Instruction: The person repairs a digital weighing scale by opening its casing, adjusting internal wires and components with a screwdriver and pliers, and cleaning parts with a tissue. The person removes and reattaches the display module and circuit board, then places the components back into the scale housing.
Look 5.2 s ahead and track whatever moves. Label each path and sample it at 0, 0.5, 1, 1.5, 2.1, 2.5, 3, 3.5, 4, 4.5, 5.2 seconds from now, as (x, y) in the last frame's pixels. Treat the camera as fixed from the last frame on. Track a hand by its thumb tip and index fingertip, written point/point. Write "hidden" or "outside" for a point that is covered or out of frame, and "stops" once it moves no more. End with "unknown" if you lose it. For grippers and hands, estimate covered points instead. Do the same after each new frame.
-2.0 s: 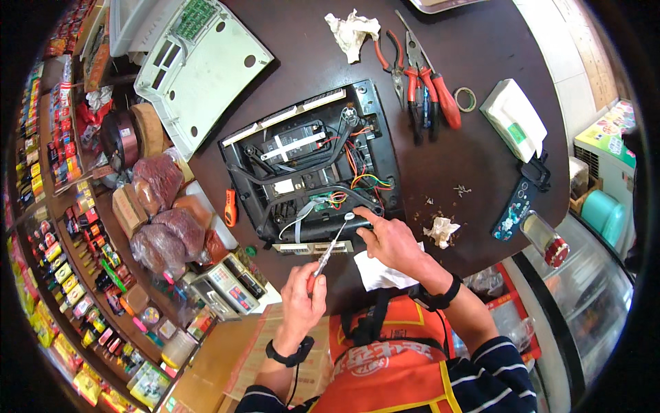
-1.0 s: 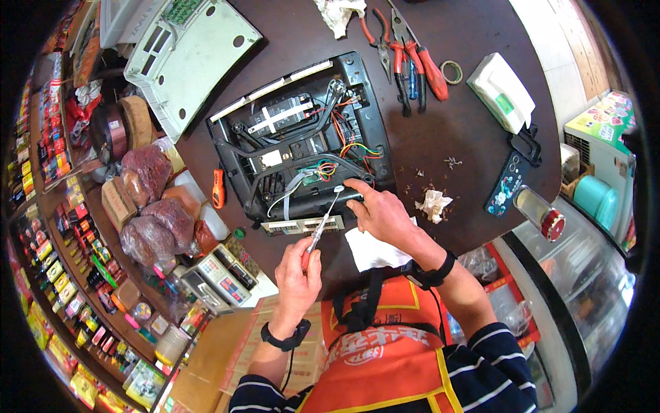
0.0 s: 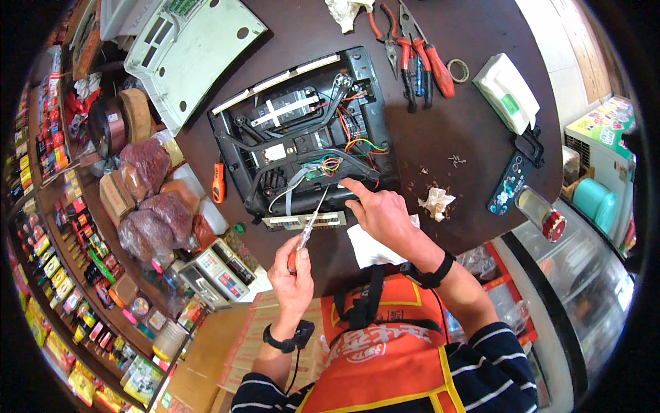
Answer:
screwdriver with clear and red handle: (305, 234) (306, 227) (305, 228) (291, 238) (301, 234) (316, 235) (326, 227) (324, 225) (329, 221) (309, 223) (294, 238)
small white round cap: (340, 186) (343, 181) (343, 181) (343, 181) (343, 181) (343, 181) (343, 181) (343, 179) (342, 178) (339, 171) hidden
left hand: (303, 250)/(297, 239) (303, 244)/(297, 232) (304, 242)/(296, 231) (288, 255)/(286, 244) (296, 249)/(293, 238) (312, 253)/(304, 236) (326, 244)/(318, 226) (323, 240)/(318, 223) (327, 235)/(322, 224) (311, 238)/(305, 223) (293, 252)/(286, 238)
right hand: (351, 203)/(346, 181) (352, 202)/(353, 176) (347, 201)/(343, 178) (358, 199)/(362, 170) (353, 192)/(353, 177) (354, 199)/(353, 182) (350, 198)/(350, 180) (351, 193)/(351, 177) (351, 191)/(351, 174) (350, 190)/(352, 175) (347, 157)/(360, 150)

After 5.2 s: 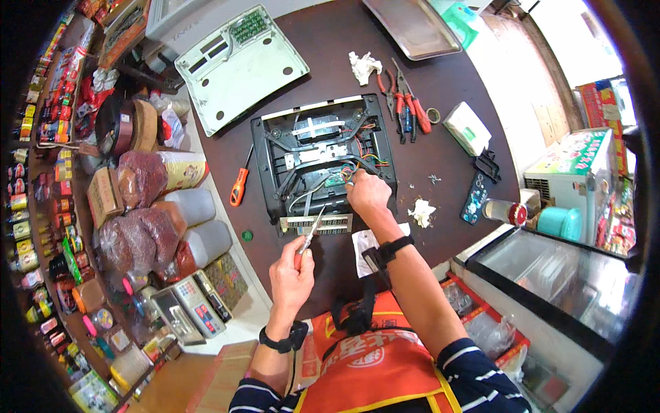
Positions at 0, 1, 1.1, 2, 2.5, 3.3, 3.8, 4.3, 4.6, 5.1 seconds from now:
screwdriver with clear and red handle: (308, 240) (316, 258) (317, 257) (301, 243) (303, 228) (257, 199) (264, 205) (277, 155) (288, 149) (290, 146)
left hand: (307, 252)/(301, 240) (315, 270)/(309, 257) (317, 269)/(310, 256) (305, 254)/(297, 242) (302, 240)/(295, 228) (256, 214)/(250, 206) (258, 221)/(258, 217) (281, 158)/(273, 157) (291, 151)/(285, 151) (291, 149)/(284, 149)
right hand: (349, 185)/(359, 181) (432, 195)/(432, 189) (432, 194)/(432, 188) (359, 210)/(359, 194) (355, 209)/(354, 195) (357, 199)/(359, 195) (357, 158)/(356, 148) (331, 164)/(331, 144) (325, 174)/(324, 149) (323, 175)/(322, 149)

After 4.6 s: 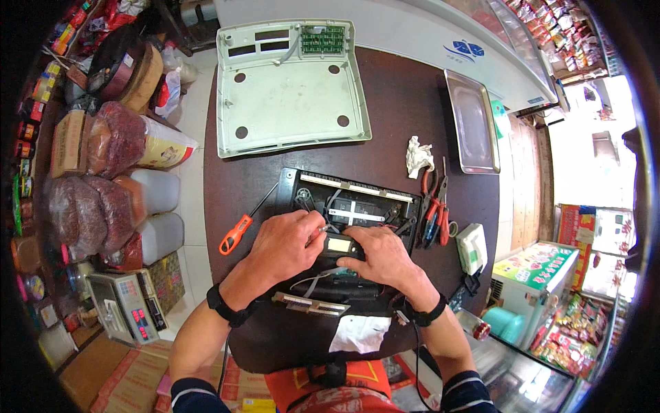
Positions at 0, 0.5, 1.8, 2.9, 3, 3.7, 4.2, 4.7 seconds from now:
screwdriver with clear and red handle: (321, 229) (324, 226) (325, 230) (405, 296) (404, 297) (328, 233) (333, 232) (336, 231)
left hand: (323, 234)/(316, 230) (324, 231)/(316, 227) (332, 234)/(324, 230) (397, 312)/(400, 301) (396, 312)/(399, 301) (325, 238)/(326, 233) (330, 237)/(332, 230) (329, 236)/(332, 230)
right hand: (342, 262)/(349, 233) (341, 263)/(347, 232) (339, 264)/(350, 238) (406, 313)/(416, 290) (407, 309)/(414, 290) (362, 270)/(364, 234) (361, 270)/(359, 236) (368, 272)/(364, 238)

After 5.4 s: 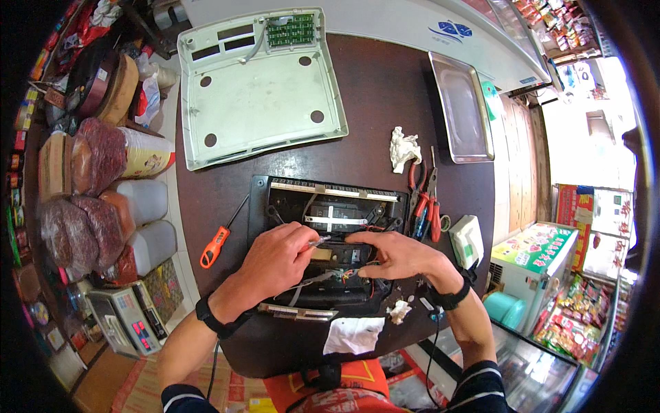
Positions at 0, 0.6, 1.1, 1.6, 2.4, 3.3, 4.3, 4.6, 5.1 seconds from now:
screwdriver with clear and red handle: (316, 243) (326, 241) (342, 241) (349, 239) (356, 245) (364, 241) (364, 234) (365, 232) (406, 261)
left hand: (312, 249)/(313, 239) (321, 249)/(321, 241) (335, 251)/(335, 243) (341, 258)/(343, 247) (352, 261)/(351, 251) (363, 252)/(361, 242) (363, 249)/(361, 240) (365, 245)/(363, 236) (398, 287)/(402, 276)
right hand: (364, 277)/(351, 241) (396, 250)/(395, 227) (390, 235)/(391, 217) (369, 254)/(373, 217) (363, 245)/(358, 204) (371, 239)/(366, 202) (365, 240)/(359, 205) (363, 241)/(357, 205) (407, 271)/(410, 232)

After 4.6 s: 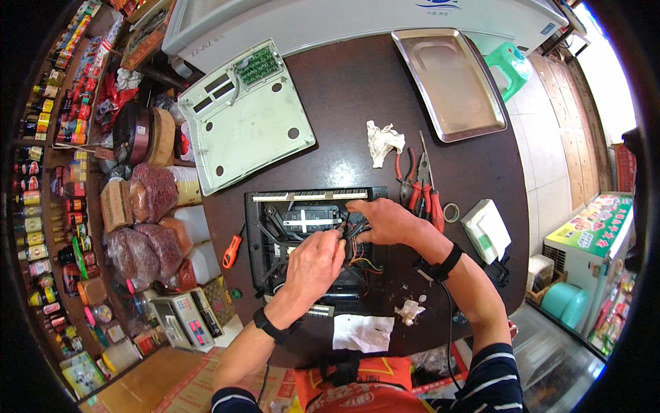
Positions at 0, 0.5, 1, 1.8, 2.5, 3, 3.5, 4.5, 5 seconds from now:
screwdriver with clear and red handle: (340, 230) (370, 258) (347, 273) (331, 229) (295, 282) (245, 285) (251, 268) (209, 367) (209, 386)
black scale base with wiring: (316, 249) (316, 249) (316, 249) (316, 249) (316, 249) (316, 249) (317, 247) (286, 353) (288, 367)
digit display board: (316, 310) (316, 310) (316, 310) (316, 310) (316, 310) (316, 310) (301, 308) (275, 395) (282, 411)
left hand: (342, 243)/(336, 234) (364, 285)/(362, 273) (337, 286)/(335, 278) (329, 237)/(325, 228) (285, 296)/(282, 279) (252, 283)/(251, 293) (260, 266)/(263, 271) (240, 378)/(221, 364) (235, 401)/(206, 398)
right hand: (358, 239)/(350, 205) (390, 269)/(386, 227) (401, 286)/(400, 273) (363, 203)/(370, 204) (402, 260)/(409, 260) (391, 266)/(400, 251) (388, 245)/(389, 238) (362, 327)/(346, 324) (345, 338)/(315, 345)

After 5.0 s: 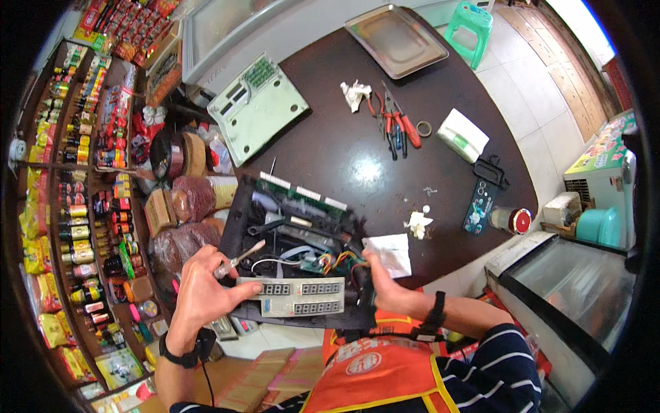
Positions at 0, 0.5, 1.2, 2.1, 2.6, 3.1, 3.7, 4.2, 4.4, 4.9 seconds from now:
screwdriver with clear and red handle: (229, 266) (233, 250) (201, 307) (222, 310) (236, 284) (289, 264) (303, 246) (296, 249) (292, 250) (300, 254)
black scale base with wiring: (299, 251) (294, 256) (278, 240) (283, 241) (292, 251) (325, 197) (334, 188) stops
digit display board: (293, 295) (294, 275) (290, 293) (283, 292) (287, 272) (322, 247) (333, 234) stops
left hand: (251, 289)/(224, 282) (250, 282)/(217, 271) (234, 303)/(196, 293) (241, 309)/(203, 302) (249, 295)/(217, 291) (305, 264)/(283, 261) (313, 247)/(297, 245) (302, 249)/(293, 248) (298, 251)/(288, 252) (308, 255)/(297, 253)
right hand: (360, 253)/(336, 267) (344, 261)/(322, 272) (353, 255)/(327, 262) (363, 251)/(341, 261) (368, 239)/(367, 244) (380, 198)/(384, 182) (379, 192)/(389, 175) (378, 155)/(380, 143) (373, 139)/(374, 132) (375, 137)/(379, 134)

